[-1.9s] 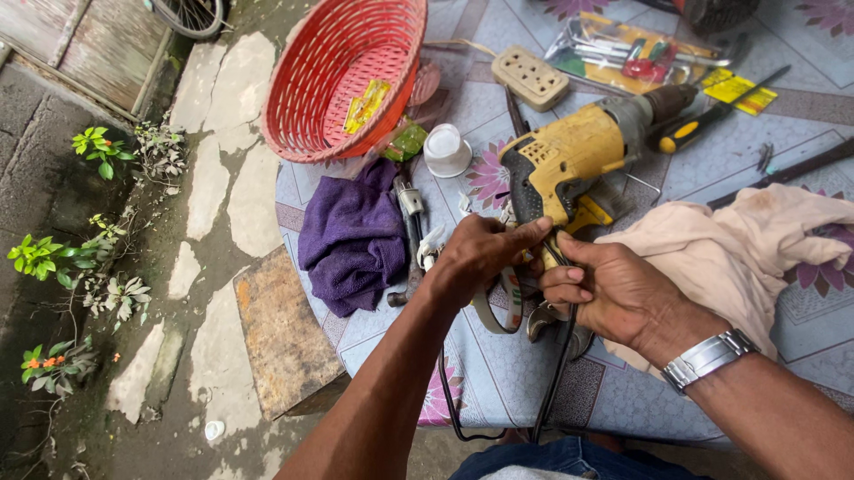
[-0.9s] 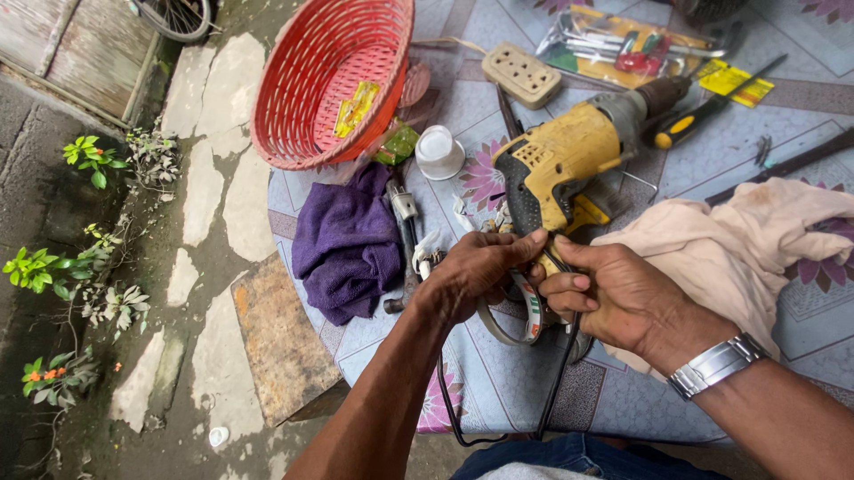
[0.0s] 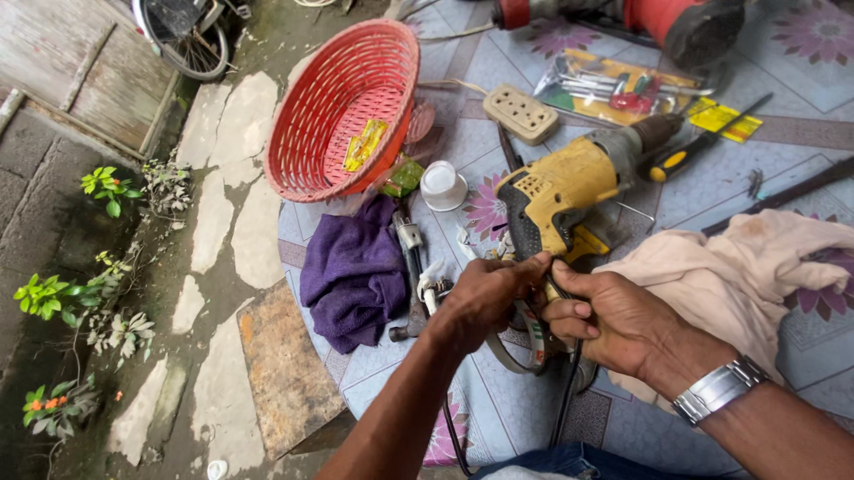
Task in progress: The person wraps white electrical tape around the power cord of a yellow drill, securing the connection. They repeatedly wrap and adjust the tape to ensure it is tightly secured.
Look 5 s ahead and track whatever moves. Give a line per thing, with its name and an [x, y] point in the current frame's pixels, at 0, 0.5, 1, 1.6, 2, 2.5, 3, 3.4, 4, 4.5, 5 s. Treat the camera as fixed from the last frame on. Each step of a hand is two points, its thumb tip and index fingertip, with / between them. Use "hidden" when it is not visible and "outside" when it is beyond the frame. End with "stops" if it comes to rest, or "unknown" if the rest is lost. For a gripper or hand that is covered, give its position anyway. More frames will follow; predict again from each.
left hand: [541, 256]/[536, 295] [541, 266]/[536, 294] [547, 260]/[543, 290] [556, 251]/[540, 285] [557, 256]/[548, 282] [552, 258]/[537, 286] [548, 259]/[530, 284] [553, 262]/[542, 281] [554, 264]/[538, 295] [549, 263]/[537, 290] [550, 262]/[530, 297]
right hand: [556, 266]/[548, 270] [556, 269]/[540, 275] [555, 269]/[548, 273] [562, 271]/[556, 272] [591, 295]/[560, 298] [581, 316]/[572, 321] [569, 284]/[546, 299] [558, 289]/[546, 292] [551, 285]/[540, 304] [556, 281]/[541, 291] [553, 283]/[533, 297]

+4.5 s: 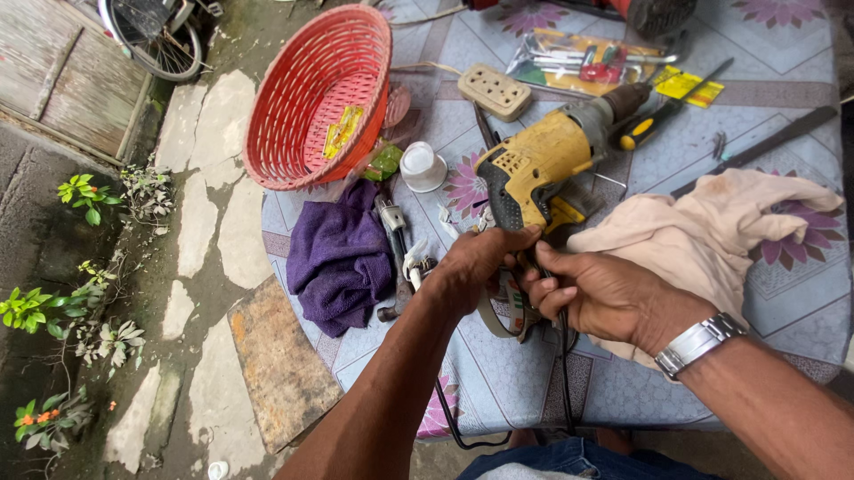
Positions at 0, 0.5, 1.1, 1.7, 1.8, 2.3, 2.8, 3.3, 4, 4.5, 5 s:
roll of white tape: [503, 308] [495, 303] [475, 273] [453, 268] hidden hidden hidden [505, 305] [498, 306] [492, 289] [446, 306]
left hand: [533, 230]/[523, 259] [534, 228]/[516, 265] [489, 248]/[485, 219] [471, 270]/[468, 261] [494, 289]/[485, 279] [507, 300]/[510, 297] [515, 315]/[528, 291] [511, 290]/[515, 280] [513, 355]/[505, 285] [489, 295]/[495, 290] [466, 234]/[453, 210]
right hand: [540, 247]/[527, 258] [537, 250]/[519, 266] [535, 246]/[533, 263] [532, 244]/[526, 259] [529, 242]/[522, 259] [529, 242]/[525, 256] [526, 242]/[523, 251] [529, 242]/[526, 253] [527, 237]/[524, 247] [525, 236]/[522, 246] [530, 242]/[517, 255]

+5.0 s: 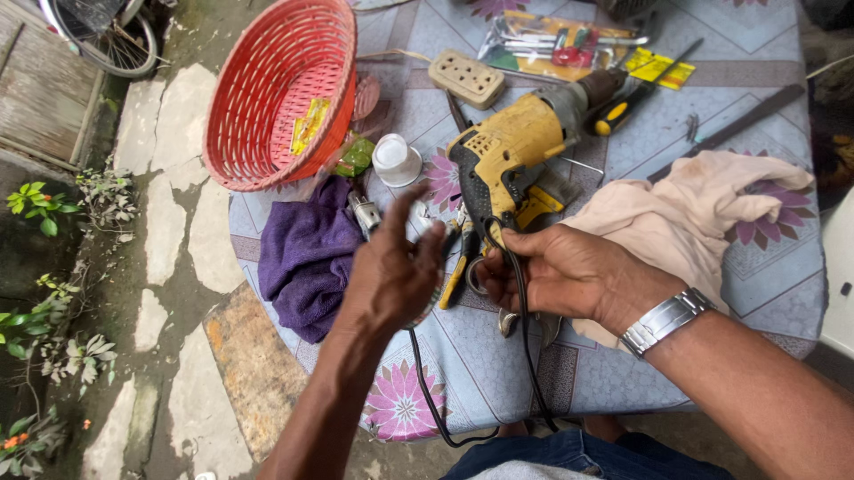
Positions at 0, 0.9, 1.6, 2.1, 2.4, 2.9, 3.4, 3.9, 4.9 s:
roll of white tape: [422, 301] hidden hidden [467, 296] [474, 291] [490, 289] [506, 291] [501, 291] [484, 224]
left hand: [438, 227]/[424, 203] [505, 289]/[496, 276] [483, 273]/[472, 271] [498, 233]/[498, 253] [503, 226]/[494, 248] [511, 223]/[500, 247] [515, 212]/[508, 247] [512, 217]/[507, 250] [477, 222]/[471, 202]
right hand: [503, 231]/[491, 245] [495, 227]/[480, 237] [492, 216]/[485, 229] [510, 224]/[501, 240] [518, 222]/[505, 241] [523, 230]/[507, 249] [529, 230]/[515, 246] [523, 234]/[512, 233] [517, 229]/[516, 239]

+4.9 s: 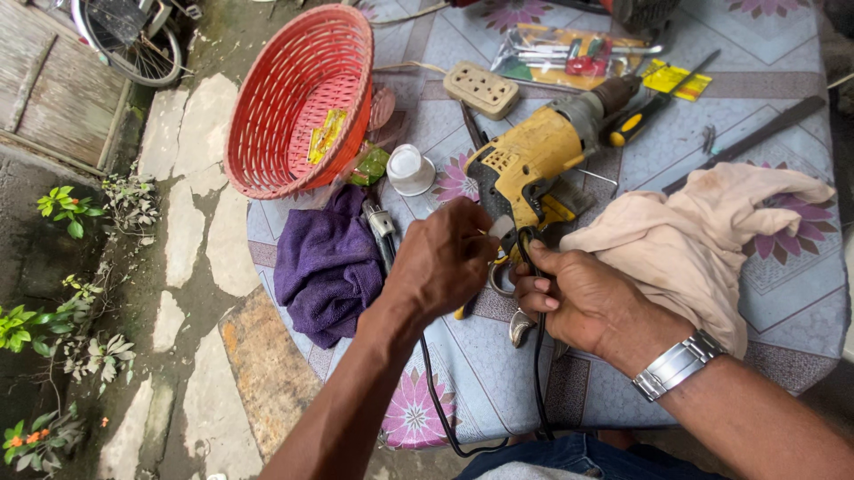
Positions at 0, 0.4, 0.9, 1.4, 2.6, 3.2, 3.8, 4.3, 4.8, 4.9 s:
yellow corded drill: [531, 149] [549, 145] [567, 141] [570, 142] [554, 147] [554, 148] [547, 146] [541, 149] stops
roll of white tape: [496, 240] [489, 241] [513, 226] [515, 222] [493, 260] [482, 263] [530, 238] hidden hidden hidden
left hand: [489, 238]/[483, 218] [536, 208]/[531, 213] [562, 229]/[547, 226] [563, 220]/[553, 226] [527, 229]/[541, 248] [513, 235]/[548, 235] [523, 242]/[549, 231] [514, 247]/[490, 253] [505, 245]/[500, 249] [505, 247]/[501, 251]
right hand: [530, 242]/[529, 253] [537, 252]/[532, 259] [537, 251]/[533, 258] [533, 251]/[531, 261] [537, 246]/[533, 253] [563, 233]/[545, 253] [539, 234]/[536, 250] [542, 237]/[529, 255] stops

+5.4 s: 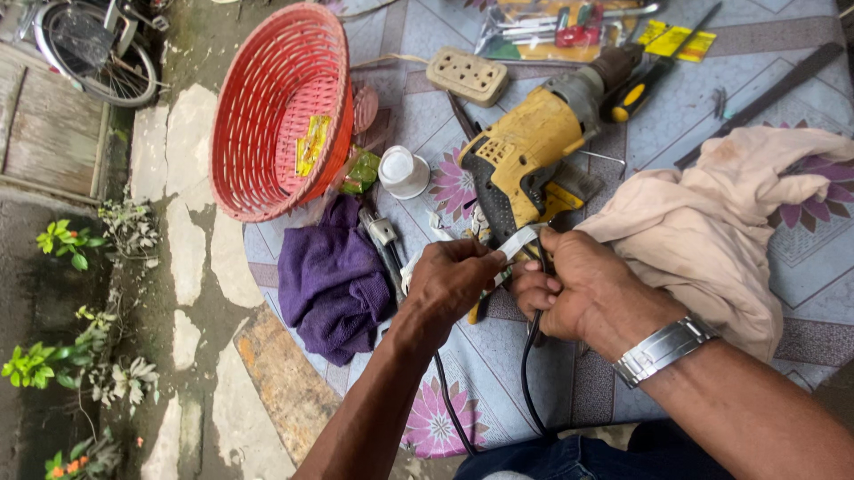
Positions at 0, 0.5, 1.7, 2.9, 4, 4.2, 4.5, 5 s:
yellow corded drill: [526, 139] [525, 142] [500, 129] [536, 109] [546, 101] [550, 97] [543, 114] [532, 128]
roll of white tape: [491, 277] [494, 283] hidden hidden [591, 197] [591, 185] [573, 180] [506, 208]
left hand: [501, 254]/[499, 272] [504, 254]/[506, 267] [511, 252]/[524, 240] [576, 181]/[558, 174] [609, 179]/[586, 172] [625, 157]/[590, 159] [600, 166]/[576, 186] [497, 208]/[493, 225]
right hand: [542, 232]/[530, 254] [541, 232]/[525, 249] [525, 205]/[513, 218] [526, 210]/[526, 225] [526, 233]/[520, 240] [528, 234]/[520, 242] [526, 234]/[518, 241] [527, 219]/[515, 239]

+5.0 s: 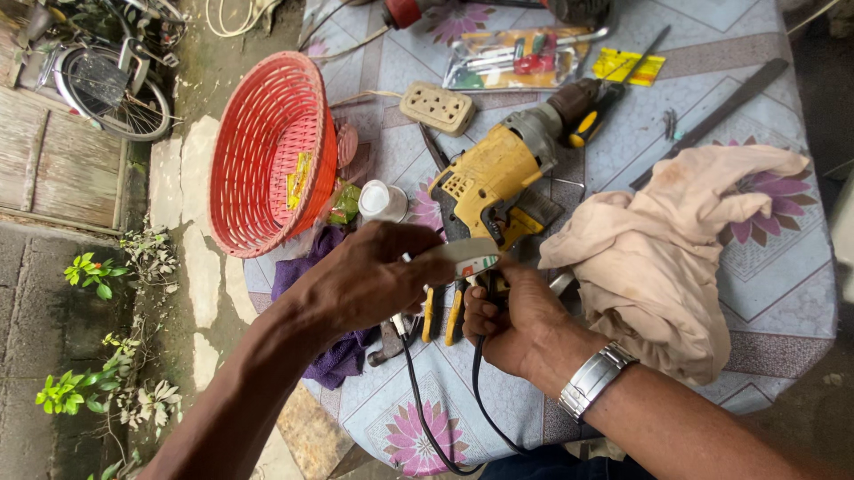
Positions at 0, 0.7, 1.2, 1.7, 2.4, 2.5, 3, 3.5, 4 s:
yellow corded drill: [490, 172] [490, 172] [492, 170] [489, 172] [479, 174] [479, 173] [472, 179] [467, 181] [466, 183]
left hand: [446, 264]/[450, 273] [495, 264]/[461, 257] [471, 262]/[455, 270] [465, 277]/[453, 278] [447, 273]/[444, 280] [445, 272]/[444, 279] [444, 281]/[442, 284] [442, 282]/[441, 278] [443, 283]/[444, 285]
right hand: [494, 257]/[482, 278] [493, 256]/[486, 281] [498, 259]/[493, 275] [481, 259]/[476, 276] [481, 266]/[465, 275] [471, 275]/[460, 289] [460, 287]/[484, 317] [464, 286]/[463, 305] [466, 261]/[471, 282]

